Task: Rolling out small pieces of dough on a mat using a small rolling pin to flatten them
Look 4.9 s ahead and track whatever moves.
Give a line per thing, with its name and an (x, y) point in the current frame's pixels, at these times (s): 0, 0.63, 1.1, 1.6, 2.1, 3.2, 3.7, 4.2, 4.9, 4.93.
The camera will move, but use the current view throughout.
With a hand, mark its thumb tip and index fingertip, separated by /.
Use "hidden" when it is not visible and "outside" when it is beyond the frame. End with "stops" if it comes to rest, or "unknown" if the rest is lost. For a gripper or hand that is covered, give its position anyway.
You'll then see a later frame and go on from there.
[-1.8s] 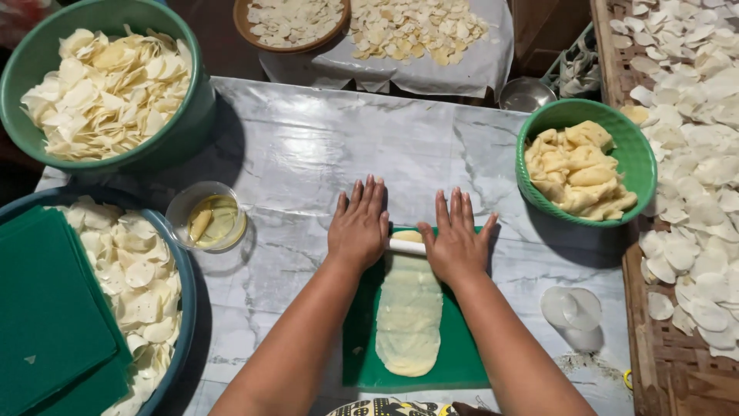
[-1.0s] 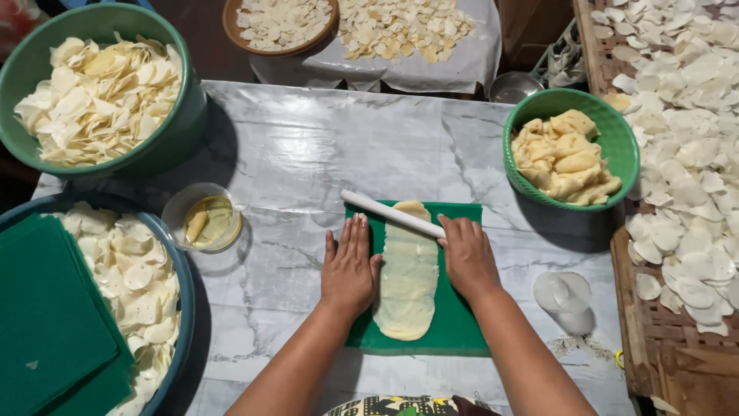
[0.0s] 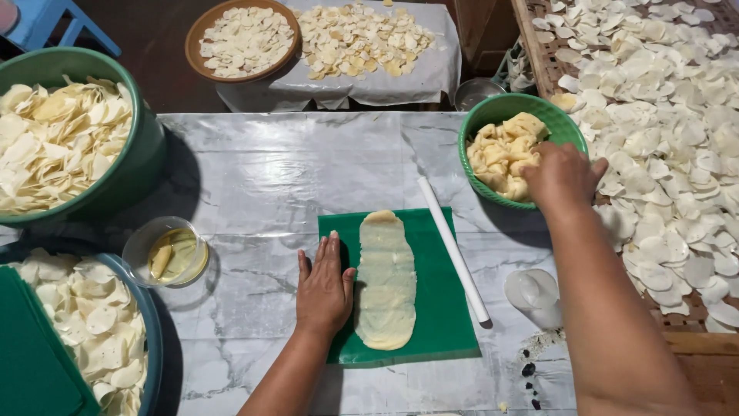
white rolling pin: (453, 248) (453, 248) (453, 248) (453, 248) (448, 244) (382, 256) (380, 258) (372, 261) (375, 271) (376, 271)
yellow dough lump: hidden (524, 126) (558, 94) (345, 260) hidden (351, 266) (351, 266) (351, 266) (359, 268) (361, 269)
left hand: (355, 269)/(336, 238) (350, 269)/(335, 238) (351, 270)/(336, 238) (318, 270)/(316, 241) (376, 260)/(363, 226) (333, 237)/(320, 206) (328, 234)/(313, 201) (328, 239)/(312, 205) (340, 254)/(324, 220) (342, 254)/(327, 221)
right hand: (526, 168)/(536, 154) (516, 129)/(532, 112) (558, 96)/(579, 94) (352, 257)/(360, 243) (461, 266)/(472, 237) (394, 262)/(383, 251) (377, 256)/(387, 222) (405, 268)/(395, 248) (410, 280)/(401, 260) (412, 280)/(403, 260)

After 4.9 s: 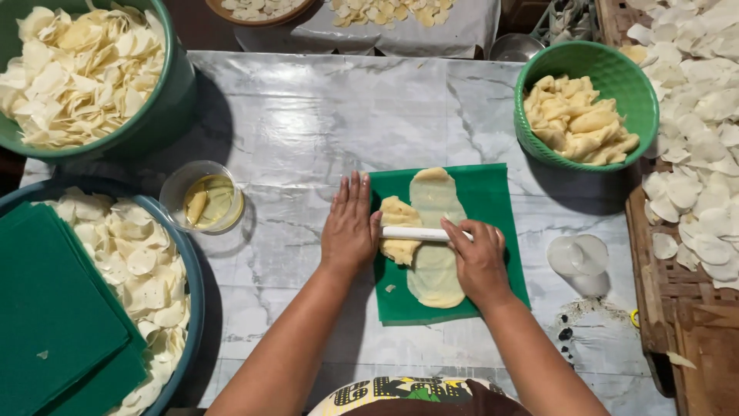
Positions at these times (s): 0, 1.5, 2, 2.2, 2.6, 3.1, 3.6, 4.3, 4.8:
white rolling pin: (412, 233) (416, 239) (415, 242) (411, 256) (415, 242) (413, 241) (419, 246) (425, 259) (426, 267)
yellow dough lump: (398, 230) (412, 241) stops
left hand: (379, 214)/(365, 178) (375, 220)/(359, 182) (368, 229)/(357, 187) (372, 241)/(360, 198) (385, 202)/(367, 169) (387, 197)/(368, 165) (391, 218)/(375, 183) (390, 231)/(376, 197) (387, 258)/(377, 224)
right hand: (449, 245)/(441, 224) (459, 256)/(448, 238) (473, 253)/(454, 238) (468, 267)/(452, 251) (435, 225)/(453, 194) (435, 221)/(454, 186) (455, 255)/(449, 238) (439, 261)/(452, 225) (441, 277)/(452, 239)

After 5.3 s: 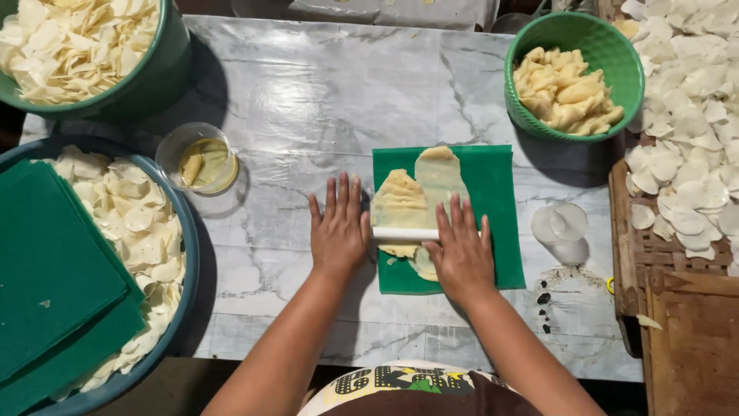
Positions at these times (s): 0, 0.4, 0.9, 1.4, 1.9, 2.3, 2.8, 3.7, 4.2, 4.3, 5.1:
white rolling pin: (406, 235) (405, 209) (411, 226) (408, 246) (405, 199) (401, 204) (404, 220) (402, 195) (399, 187) (399, 185) (397, 171)
left hand: (368, 214)/(357, 179) (365, 174)/(346, 139) (369, 186)/(350, 151) (356, 249)/(369, 223) (378, 175)/(360, 147) (371, 183)/(356, 150) (371, 202)/(360, 168) (369, 188)/(358, 153) (360, 149)/(347, 120) (359, 148)/(346, 119) (360, 138)/(345, 109)
right hand: (425, 244)/(438, 206) (421, 185)/(438, 147) (441, 185)/(454, 151) (449, 258)/(439, 238) (419, 181)/(435, 145) (416, 193)/(433, 151) (439, 230)/(432, 215) (418, 217)/(432, 173) (426, 206)/(429, 186) (430, 196)/(430, 183) (432, 179)/(429, 165)

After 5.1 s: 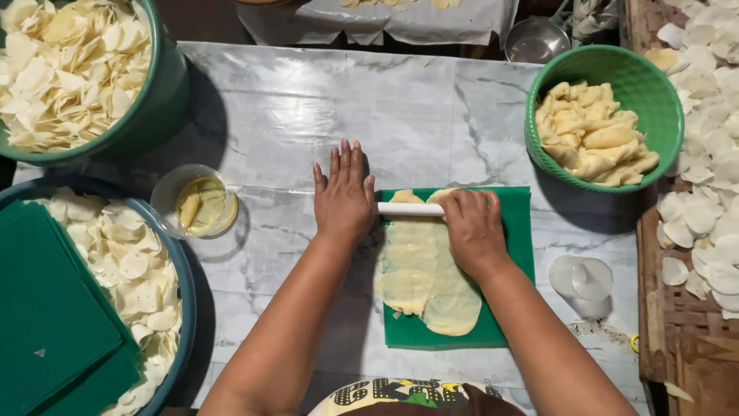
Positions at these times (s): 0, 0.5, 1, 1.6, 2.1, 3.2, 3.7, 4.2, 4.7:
white rolling pin: (410, 209) (416, 224) (412, 219) (415, 252) (418, 264) (421, 295) (425, 293) (428, 342) (415, 241)
left hand: (372, 177)/(357, 145) (374, 223)/(361, 188) (373, 215)/(361, 181) (377, 252)/(363, 215) (382, 258)/(370, 223) (383, 283)/(373, 248) (384, 253)/(360, 218) (370, 339)/(387, 317) (360, 245)/(367, 220)
right hand: (446, 216)/(443, 203) (431, 257)/(442, 215) (426, 250)/(444, 203) (445, 259)/(462, 221) (441, 268)/(457, 230) (440, 294)/(448, 256) (453, 252)/(461, 219) (480, 351)/(457, 326) (455, 257)/(438, 230)

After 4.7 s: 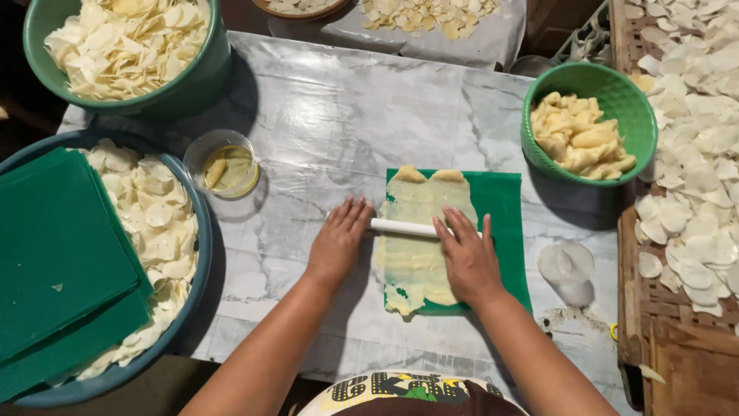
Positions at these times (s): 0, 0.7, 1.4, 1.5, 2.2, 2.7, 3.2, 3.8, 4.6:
white rolling pin: (412, 229) (410, 217) (419, 192) (420, 184) (415, 185) (414, 205) (410, 232) (408, 204) (480, 254)
left hand: (361, 229)/(370, 205) (378, 198)/(371, 167) (389, 182)/(382, 152) (389, 162)/(379, 135) (382, 155)/(370, 128) (383, 164)/(363, 134) (371, 223)/(359, 192) (377, 165)/(358, 136) (431, 324)/(448, 304)
right hand: (448, 245)/(434, 219) (423, 231)/(431, 216) (440, 211)/(451, 177) (437, 183)/(454, 150) (425, 187)/(452, 147) (442, 174)/(464, 141) (426, 248)/(446, 210) (427, 193)/(446, 155) (505, 303)/(515, 294)

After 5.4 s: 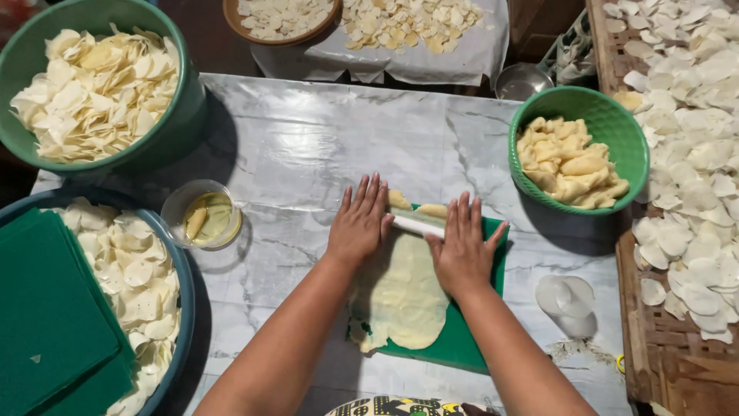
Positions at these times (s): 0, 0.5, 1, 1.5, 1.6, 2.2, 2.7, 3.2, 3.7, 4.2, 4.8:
white rolling pin: (418, 225) (415, 208) (416, 207) (422, 205) (415, 204) (415, 197) (410, 202) (432, 230) (433, 230) (425, 228) (423, 247)
small dough scrap: (433, 210) (430, 198) (447, 188) (466, 240) (461, 238) (471, 238) (460, 228) (465, 221) (465, 221) hidden hidden
left hand: (393, 215)/(384, 184) (398, 175)/(382, 144) (398, 173)/(380, 143) (405, 180)/(387, 143) (407, 203)/(412, 179) (410, 200)/(415, 188) (407, 209)/(412, 193) (436, 231)/(442, 223) (437, 241)/(432, 205) (431, 226)/(419, 189) (425, 243)/(423, 206)
right hand: (428, 233)/(453, 202) (431, 204)/(434, 191) (449, 182)/(445, 176) (471, 245)/(475, 231) (463, 243)/(471, 236) (512, 248)/(513, 249) (479, 230)/(467, 218) (467, 227)/(485, 203) (459, 257)/(482, 221) (448, 250)/(476, 209) (460, 258)/(483, 224)

